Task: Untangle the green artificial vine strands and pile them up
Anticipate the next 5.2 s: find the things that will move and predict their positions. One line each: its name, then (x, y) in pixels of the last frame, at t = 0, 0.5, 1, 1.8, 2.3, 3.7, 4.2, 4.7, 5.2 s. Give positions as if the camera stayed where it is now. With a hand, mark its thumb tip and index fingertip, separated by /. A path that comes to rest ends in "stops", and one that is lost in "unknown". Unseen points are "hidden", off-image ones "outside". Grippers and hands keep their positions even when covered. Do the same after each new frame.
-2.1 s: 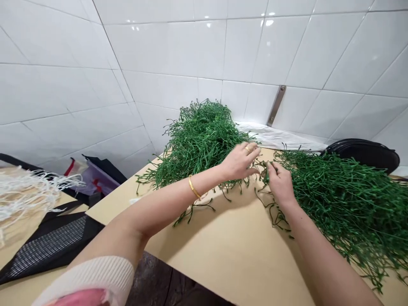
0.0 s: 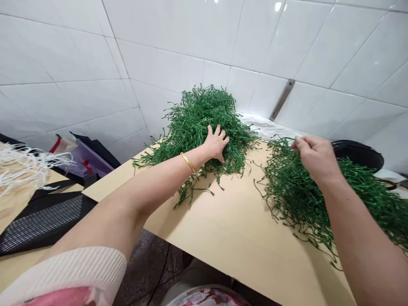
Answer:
long bunch of green artificial vine strands: (279, 162) (271, 188) (248, 214) (266, 225) (266, 226) (269, 228) (272, 228) (263, 225) (262, 226)
left hand: (225, 162)/(230, 138) (235, 174)/(231, 167) (249, 198)/(248, 211) (260, 163)/(264, 168) (261, 170)/(256, 173) (257, 170)/(250, 171) (269, 184)/(264, 176) (255, 170)/(255, 170) (259, 177)/(252, 174)
right hand: (297, 140)/(293, 148) (294, 160)/(288, 170) (255, 244)/(249, 239) (253, 189)/(252, 187) (259, 182)/(256, 186) (257, 188)/(257, 180) (269, 181)/(267, 178) (263, 185)/(260, 181) (273, 179)/(269, 178)

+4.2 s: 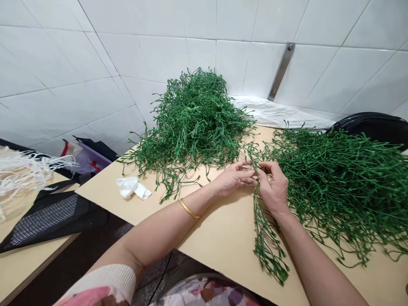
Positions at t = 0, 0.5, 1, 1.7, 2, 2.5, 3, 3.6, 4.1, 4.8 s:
long bunch of green artificial vine strands: (263, 221) (253, 218) (251, 220) (249, 218) (249, 226) (240, 179) (275, 139) hidden hidden hidden
small bunch of green artificial vine strands: hidden hidden hidden hidden hidden hidden hidden hidden (238, 180) (258, 189)
left hand: (258, 173)/(256, 164) (245, 158)/(245, 158) (249, 166)/(242, 163) (245, 164)/(240, 161) (251, 169)/(247, 166) (241, 180)/(233, 166) (256, 132)/(258, 130) (252, 175)/(245, 183) (234, 167)/(231, 166) (256, 172)/(251, 171)
right hand: (261, 170)/(259, 166) (254, 175)/(250, 171) (263, 167)/(261, 167) (270, 164)/(271, 164) (259, 174)/(250, 163) (282, 163)/(276, 156) (296, 164)/(291, 162) (250, 188)/(248, 186) (263, 181)/(254, 179) (255, 180)/(258, 188)

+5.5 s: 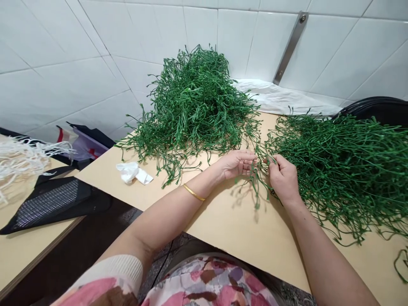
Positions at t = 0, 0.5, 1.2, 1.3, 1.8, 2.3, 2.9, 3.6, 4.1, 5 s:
small bunch of green artificial vine strands: (255, 178) (248, 168) (248, 175) (248, 176) (253, 172) (252, 173) (247, 176) (246, 166) (257, 173) (255, 174)
left hand: (258, 157)/(255, 159) (254, 160)/(251, 161) (258, 166)/(255, 169) (258, 168)/(253, 170) (261, 161)/(256, 164) (260, 167)/(255, 166) (260, 164)/(254, 169) (252, 149)/(252, 151) (261, 158)/(254, 160) (254, 168)/(253, 163)
right hand: (269, 160)/(268, 169) (282, 161)/(279, 150) (261, 164)/(254, 164) (259, 165)/(253, 166) (267, 157)/(264, 167) (265, 157)/(259, 165) (257, 168)/(254, 164) (275, 157)/(271, 164) (256, 165)/(259, 166) (258, 164)/(263, 169)

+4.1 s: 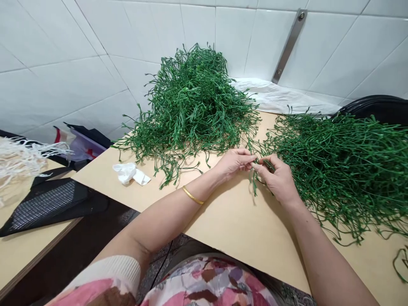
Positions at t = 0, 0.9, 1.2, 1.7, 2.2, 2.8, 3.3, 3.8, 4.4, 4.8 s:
small bunch of green artificial vine strands: (256, 173) (254, 174) (253, 172) (254, 174) (254, 172) (254, 168) (255, 171) (256, 170) (258, 172) (265, 171)
left hand: (259, 158)/(252, 160) (253, 168)/(252, 163) (256, 162)/(253, 163) (257, 168)/(252, 167) (258, 166)/(250, 166) (257, 164)/(253, 167) (255, 167)/(247, 166) (256, 166)/(249, 167) (256, 169)/(249, 170) (265, 166)/(257, 172)
right hand: (254, 165)/(258, 166) (257, 164)/(261, 169) (258, 163)/(264, 169) (254, 165)/(255, 167) (252, 168)/(253, 166) (260, 165)/(259, 170) (258, 170)/(251, 167) (259, 166)/(260, 176) (258, 167)/(260, 175) (269, 165)/(272, 175)

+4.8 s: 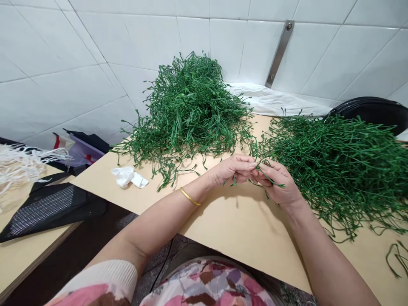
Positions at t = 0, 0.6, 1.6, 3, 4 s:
left hand: (258, 166)/(250, 172) (256, 160)/(249, 162) (256, 161)/(248, 165) (251, 155)/(243, 162) (247, 157)/(248, 159)
right hand: (261, 165)/(265, 175) (256, 161)/(255, 161) (264, 158)/(264, 170) (243, 173)/(249, 161) (252, 166)/(252, 172)

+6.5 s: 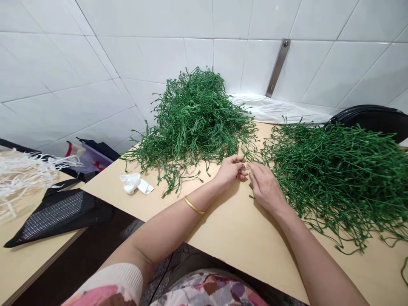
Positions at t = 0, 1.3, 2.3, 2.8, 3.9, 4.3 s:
small bunch of green artificial vine strands: (250, 165) (252, 165) (256, 174) (257, 175) (249, 180) (252, 175)
left hand: (245, 166)/(245, 162) (249, 164)/(246, 164) (257, 168)/(251, 168) (254, 168)/(256, 164) (257, 166)/(252, 168) (256, 169)/(250, 171)
right hand: (251, 176)/(245, 165) (258, 173)/(254, 171) (260, 169)/(257, 166) (270, 166)/(265, 161) (254, 173)/(253, 174) (258, 174)/(255, 172)

